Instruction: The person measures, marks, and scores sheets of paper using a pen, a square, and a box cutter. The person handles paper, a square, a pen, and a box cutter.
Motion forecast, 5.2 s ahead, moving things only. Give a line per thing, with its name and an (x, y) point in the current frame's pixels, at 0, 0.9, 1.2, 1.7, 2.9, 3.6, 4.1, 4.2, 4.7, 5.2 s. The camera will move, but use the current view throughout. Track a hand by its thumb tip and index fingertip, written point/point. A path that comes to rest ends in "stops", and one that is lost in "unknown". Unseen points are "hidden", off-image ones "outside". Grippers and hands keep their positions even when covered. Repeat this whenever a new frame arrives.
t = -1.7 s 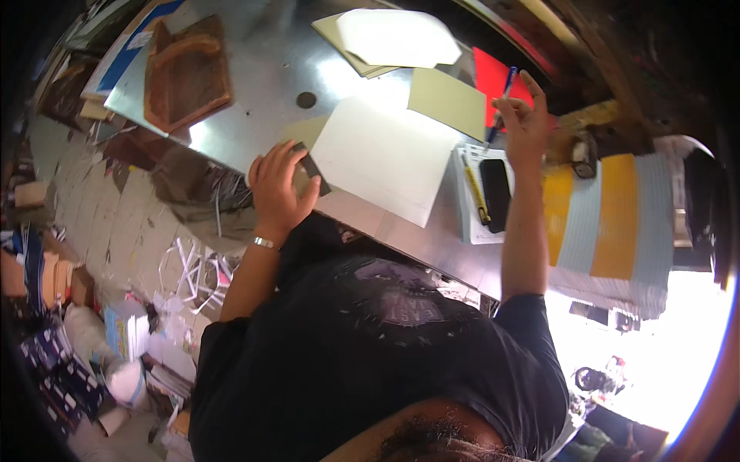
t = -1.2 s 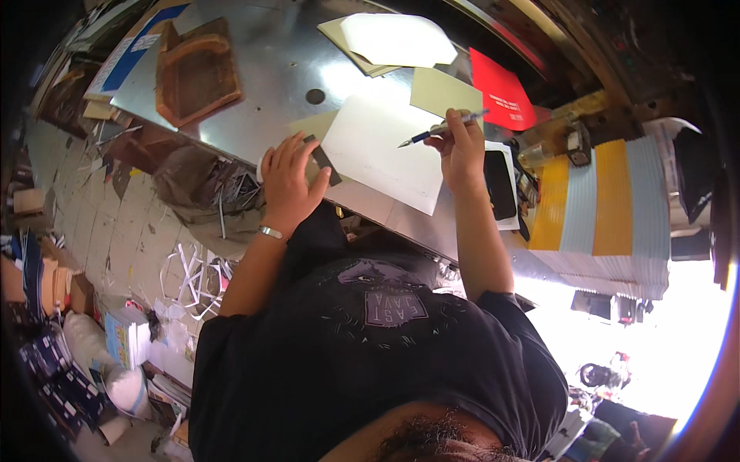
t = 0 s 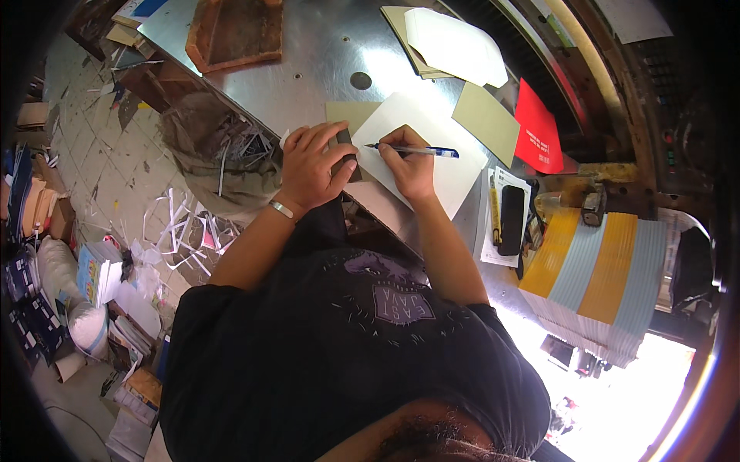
blue ballpoint pen: (413, 149) (411, 149) (410, 149) (410, 148) (407, 148) (407, 148) (409, 148) (409, 148) (409, 148) (441, 121)
right hand: (379, 146)/(383, 145) (379, 146)/(381, 147) (378, 147)/(380, 146) (377, 146)/(379, 146) (373, 145)/(377, 143) (373, 146)/(377, 144) (375, 146)/(378, 145) (376, 146)/(378, 145) (376, 147)/(379, 147) (424, 112)/(414, 118)

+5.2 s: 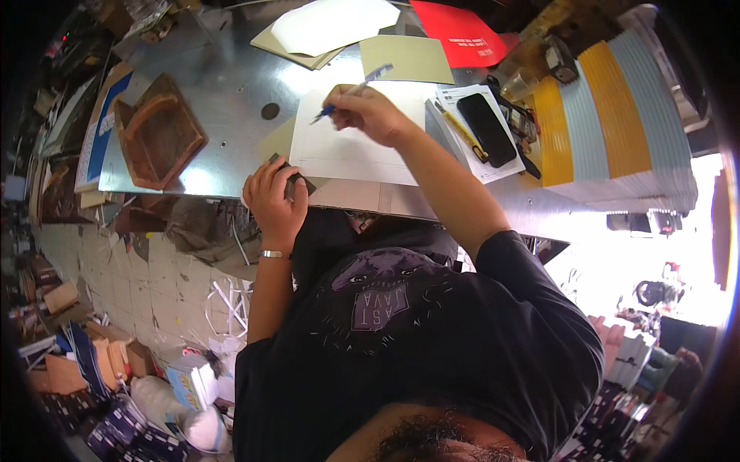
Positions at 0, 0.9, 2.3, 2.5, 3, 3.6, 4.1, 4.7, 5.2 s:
yellow box cutter: (462, 134) (462, 134) (357, 191) stops
left hand: (299, 180)/(294, 170) (295, 181)/(290, 170) (306, 184)/(288, 165) (306, 183)/(288, 165) (307, 183)/(290, 163) (309, 183)/(292, 162) (311, 182)/(292, 162) (310, 182)/(284, 158) (310, 182)/(283, 158)
right hand: (331, 97)/(329, 108) (492, 124)/(509, 116) (355, 197)/(342, 169) stops

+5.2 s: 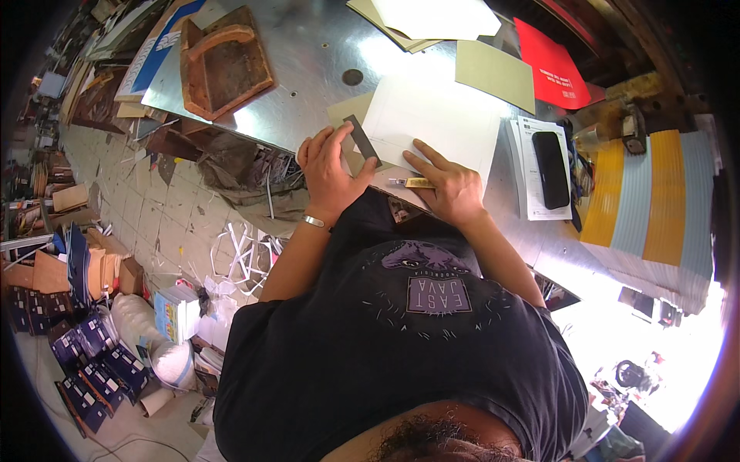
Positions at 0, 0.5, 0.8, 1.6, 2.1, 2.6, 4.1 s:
yellow box cutter: (417, 182) (417, 182) (421, 178) (422, 175) (429, 129) (385, 142) (382, 154)
left hand: (370, 160)/(351, 128) (369, 161)/(360, 144) stops
right hand: (413, 188)/(407, 156) (413, 187)/(408, 155) (414, 186)/(411, 153) (415, 185)/(411, 153) (432, 151)/(427, 117) (399, 162)/(382, 128) (399, 181)/(385, 140)

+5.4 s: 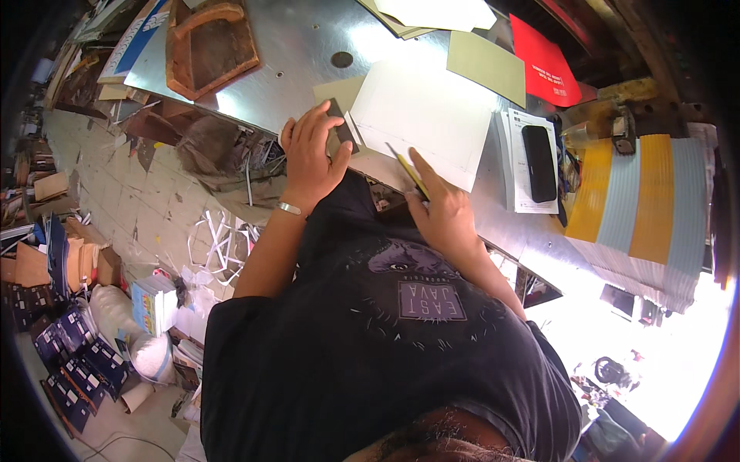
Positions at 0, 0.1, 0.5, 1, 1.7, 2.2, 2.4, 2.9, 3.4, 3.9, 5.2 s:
dark metal ruler (square): (343, 126) (340, 126) (331, 139) (304, 123) (265, 140) (241, 151) (247, 159) (264, 170) hidden hidden hidden
white paper sheet with marked lines: (423, 121) (423, 121) (423, 121) (423, 121) (423, 121) (391, 103) (390, 103) (382, 97) (381, 95) (384, 95) (373, 83)
yellow box cutter: (410, 172) (423, 173) (450, 167) (498, 171) (484, 181) (426, 172) (425, 172) (409, 172) (480, 145) stops
small red-and-white paper corner scrap: (354, 132) (354, 132) (341, 145) (299, 126) (238, 132) (242, 168) (243, 181) hidden hidden hidden hidden
olive cardboard backing sheet: (336, 95) (336, 95) (336, 95) (336, 95) (336, 95) (348, 140) (350, 140) (352, 141) (371, 131) stops
left hand: (348, 145)/(340, 124) (348, 149)/(341, 121) (343, 172)/(340, 145) (286, 131)/(287, 117) (222, 131)/(218, 116) (203, 147)/(202, 132) (213, 146)/(215, 132) (236, 138)/(241, 119) (282, 134)/(286, 125) (361, 136)/(356, 109) (382, 140)/(373, 112)
right hand: (411, 194)/(414, 150) (419, 196)/(426, 156) (437, 189)/(451, 157) (477, 181)/(477, 171) (474, 185)/(479, 170) (425, 185)/(427, 159) (424, 187)/(424, 163) (412, 186)/(411, 162) (517, 166)/(531, 151) (571, 172)/(575, 174) (411, 143)/(418, 142)

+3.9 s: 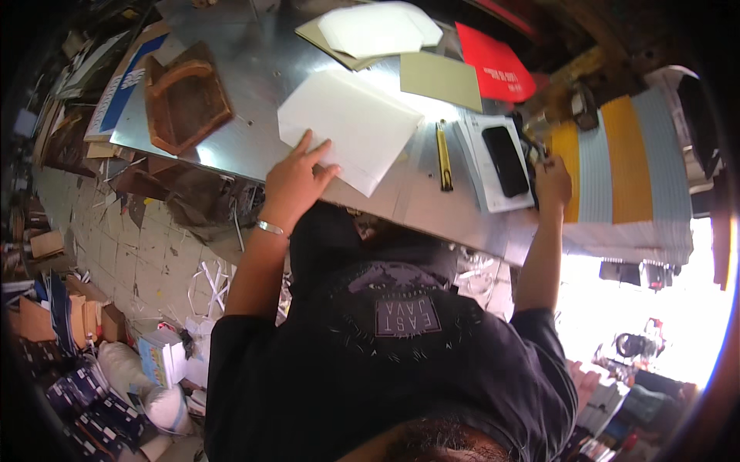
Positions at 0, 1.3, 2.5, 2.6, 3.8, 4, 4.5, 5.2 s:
white paper sheet with marked lines: (349, 127) (337, 118) stops
left hand: (334, 169)/(326, 144) (353, 169)/(341, 144) stops
right hand: (542, 163)/(547, 164) (380, 167)/(387, 166) (378, 168)/(385, 167) (378, 168)/(384, 167) (377, 168)/(383, 165) (378, 168)/(383, 166) (379, 168)/(385, 167) (386, 159)/(386, 150)

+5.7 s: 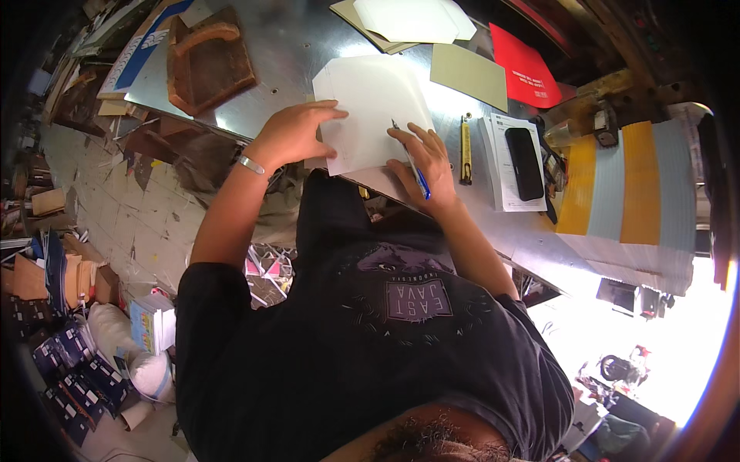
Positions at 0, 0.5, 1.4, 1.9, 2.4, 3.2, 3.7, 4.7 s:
blue ballpoint pen: (412, 161) (397, 155) (386, 174) (386, 164) (383, 168) (383, 167) (384, 167) (402, 165)
dark metal ruler (square): hidden (276, 213) (287, 181) (306, 165) (333, 143) (342, 131) (340, 131) hidden
white paper sheet with marked lines: (372, 113) (370, 111) (389, 117) (408, 111) stops
olive cardboard backing sheet: (341, 139) (315, 137) (349, 118) stops
left hand: (329, 145)/(342, 114) (260, 178)/(271, 160) (306, 171)/(305, 163) (315, 161)/(309, 152) (324, 118)/(323, 110) (342, 118)/(326, 99) (346, 151)/(338, 115) unknown
right hand: (392, 163)/(394, 133) (377, 169)/(381, 128) (366, 188)/(370, 142) (363, 179)/(377, 133) (363, 180)/(371, 136) (363, 179)/(370, 136) (363, 180)/(372, 135) (388, 165)/(389, 135)

